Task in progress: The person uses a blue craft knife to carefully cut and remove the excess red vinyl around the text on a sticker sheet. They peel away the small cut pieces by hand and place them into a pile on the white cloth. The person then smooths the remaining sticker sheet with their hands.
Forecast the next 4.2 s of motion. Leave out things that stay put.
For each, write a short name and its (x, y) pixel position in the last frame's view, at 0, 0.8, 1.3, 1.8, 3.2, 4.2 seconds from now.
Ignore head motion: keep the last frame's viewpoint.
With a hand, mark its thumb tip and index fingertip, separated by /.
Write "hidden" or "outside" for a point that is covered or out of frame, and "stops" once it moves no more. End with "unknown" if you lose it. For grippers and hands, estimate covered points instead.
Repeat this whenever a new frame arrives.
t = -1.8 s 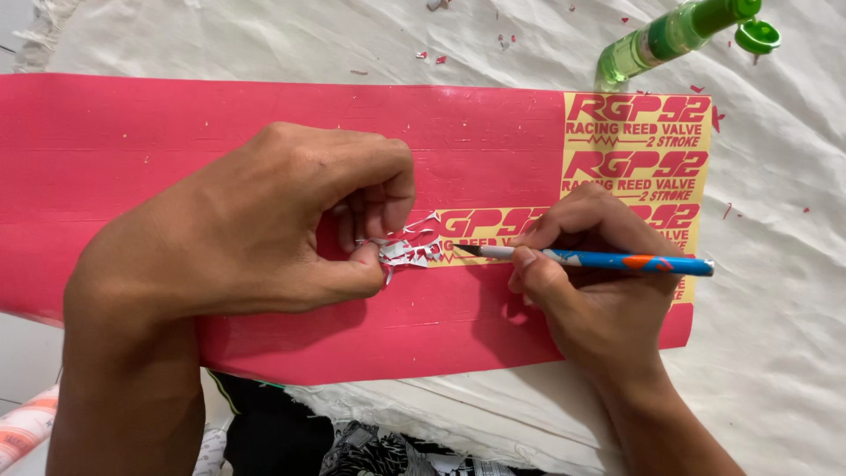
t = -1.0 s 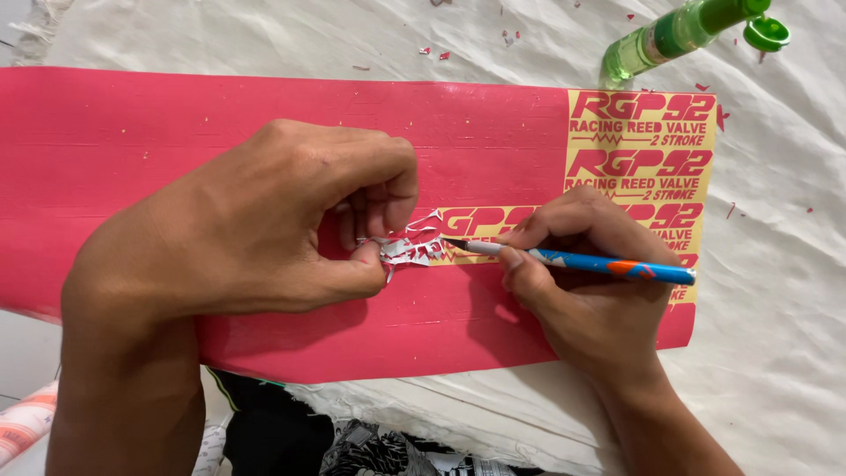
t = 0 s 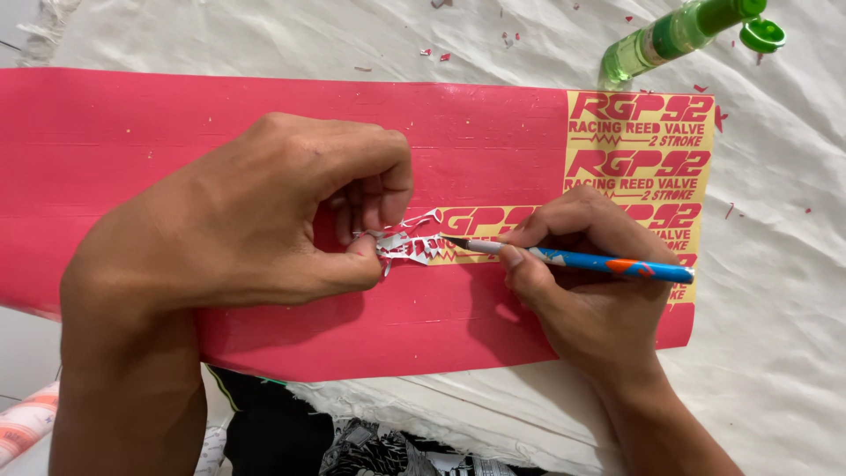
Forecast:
blue craft knife: (570, 259) (575, 258) (574, 261) (583, 265) (555, 269) (556, 267)
strip of excess red vinyl with white underside: (406, 243) (405, 244) (398, 244) (391, 250) (377, 251) (381, 249)
left hand: (356, 246)/(367, 233) (355, 245)/(361, 230) (340, 242)/(358, 230) (335, 257)/(359, 239) (328, 262)/(348, 244) (350, 278)/(422, 249)
right hand: (509, 244)/(523, 242) (513, 241)/(527, 241) (513, 244)/(529, 245) (524, 251)/(535, 255) (494, 253)/(507, 253) (491, 252)/(507, 253)

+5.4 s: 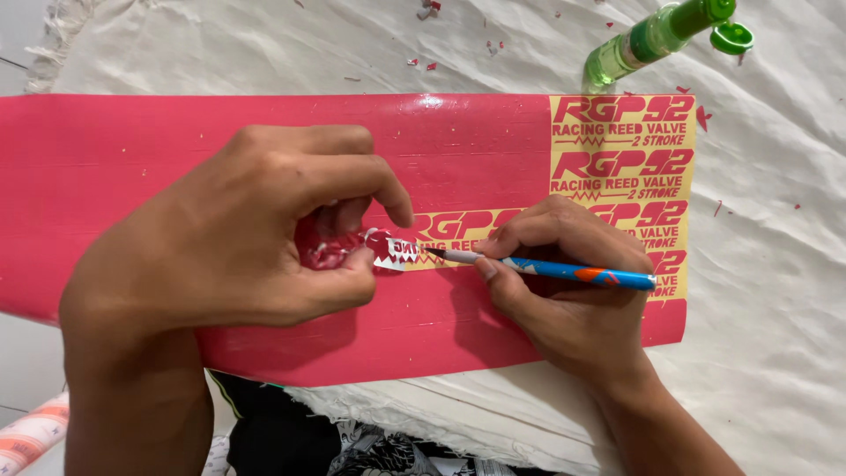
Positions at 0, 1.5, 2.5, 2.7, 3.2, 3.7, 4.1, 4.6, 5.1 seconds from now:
strip of excess red vinyl with white underside: (374, 247) (385, 253) (383, 255) (384, 255) (381, 255) (374, 254) (369, 255) (363, 253) (358, 255)
left hand: (357, 260)/(388, 230) (373, 248)/(348, 252) (368, 246)/(346, 251) (368, 249)/(349, 251) (364, 244)/(345, 248) (351, 244)/(333, 256) (348, 243)/(337, 254) (335, 244)/(328, 252) (330, 245)/(326, 257)

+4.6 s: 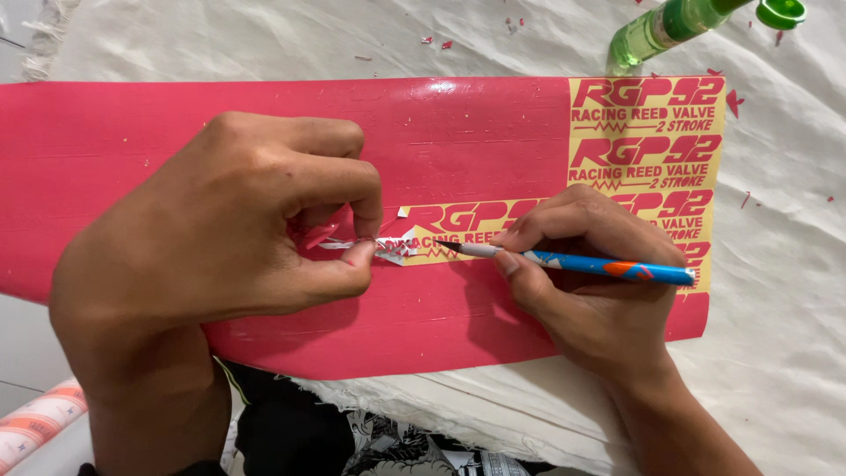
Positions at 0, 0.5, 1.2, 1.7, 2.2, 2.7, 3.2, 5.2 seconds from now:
blue craft knife: (566, 262) (553, 270) (556, 263) (518, 253) (513, 241) (504, 233) (498, 227) hidden
strip of excess red vinyl with white underside: (373, 246) (368, 249) (353, 252) (287, 274) outside hidden hidden hidden
left hand: (345, 237)/(338, 246) (340, 238)/(335, 252) (334, 247)/(330, 261) (278, 266)/(281, 281) outside outside outside outside
right hand: (499, 245)/(519, 248) (487, 256)/(502, 258) (495, 253)/(509, 252) (455, 252)/(468, 247) (464, 235)/(475, 241) (461, 236)/(473, 242) (459, 230)/(467, 235) unknown

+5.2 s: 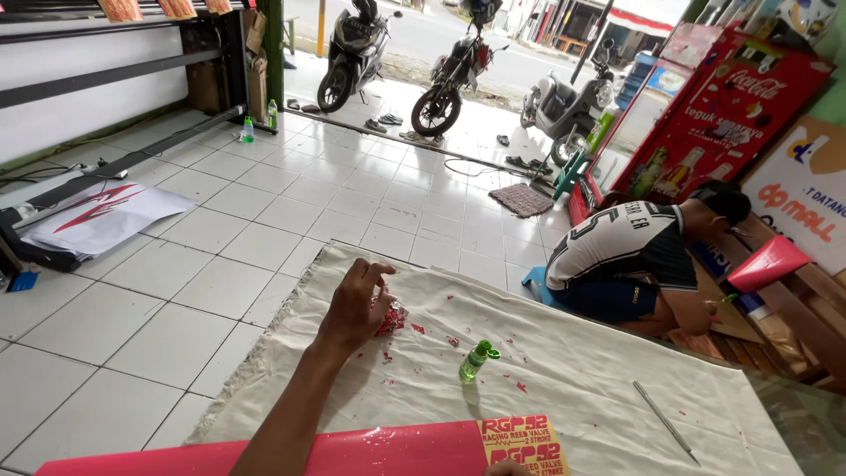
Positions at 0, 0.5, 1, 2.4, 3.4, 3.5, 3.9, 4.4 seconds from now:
blue craft knife: hidden outside (505, 443) hidden (454, 451) stops
left hand: (382, 286)/(392, 277) (392, 293)/(403, 281) (413, 295)/(404, 290) (359, 260)/(372, 260) (355, 260)/(365, 258) (354, 260)/(364, 258) (361, 262)/(372, 261) (372, 262)/(382, 266)

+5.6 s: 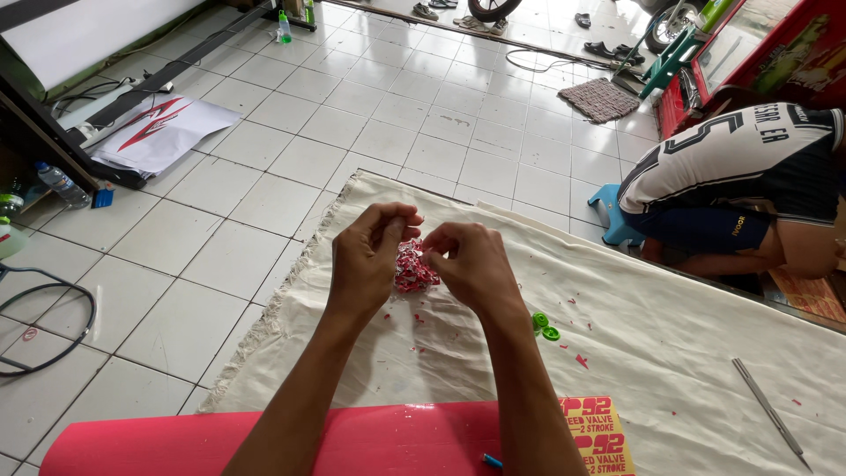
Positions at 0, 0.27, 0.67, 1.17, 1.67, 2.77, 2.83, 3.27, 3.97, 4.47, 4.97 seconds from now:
left hand: (403, 219)/(416, 213) (413, 224)/(411, 218) (392, 222)/(406, 216) (409, 219)/(403, 218) (386, 218)/(395, 226) (406, 242)/(408, 229) (404, 242)/(408, 228) (411, 224)/(413, 223) (403, 237)/(400, 237) (412, 235)/(402, 219) (390, 229)/(384, 196)
right hand: (426, 258)/(421, 251) (425, 237)/(427, 235) (436, 233)/(419, 224) (441, 228)/(419, 214) (425, 232)/(421, 220) (439, 225)/(421, 212) (434, 227)/(418, 214) (423, 228)/(418, 219) (418, 231)/(436, 251) (423, 236)/(423, 225) (423, 233)/(420, 233)

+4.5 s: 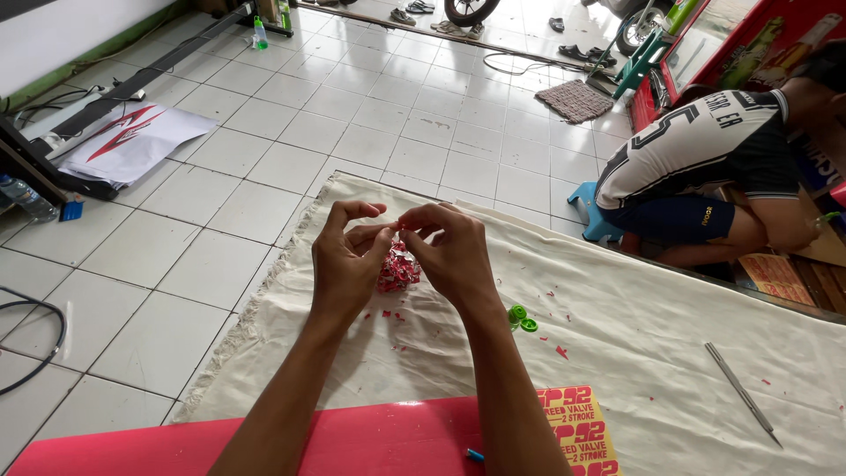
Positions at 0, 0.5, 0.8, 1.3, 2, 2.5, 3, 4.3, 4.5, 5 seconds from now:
left hand: (390, 233)/(379, 217) (367, 227)/(360, 195) (362, 222)/(358, 195) (370, 221)/(375, 214) (381, 222)/(383, 223) (372, 234)/(380, 225) (380, 236)/(389, 219) (395, 234)/(378, 211) (392, 238)/(378, 213) (364, 220)/(372, 220)
right hand: (401, 235)/(401, 223) (401, 231)/(398, 232) (401, 228)/(399, 236) (409, 225)/(401, 213) (401, 244)/(398, 220) (409, 249)/(391, 239) (410, 231)/(395, 220) (393, 234)/(391, 232) (394, 237)/(392, 239) (418, 216)/(425, 243)

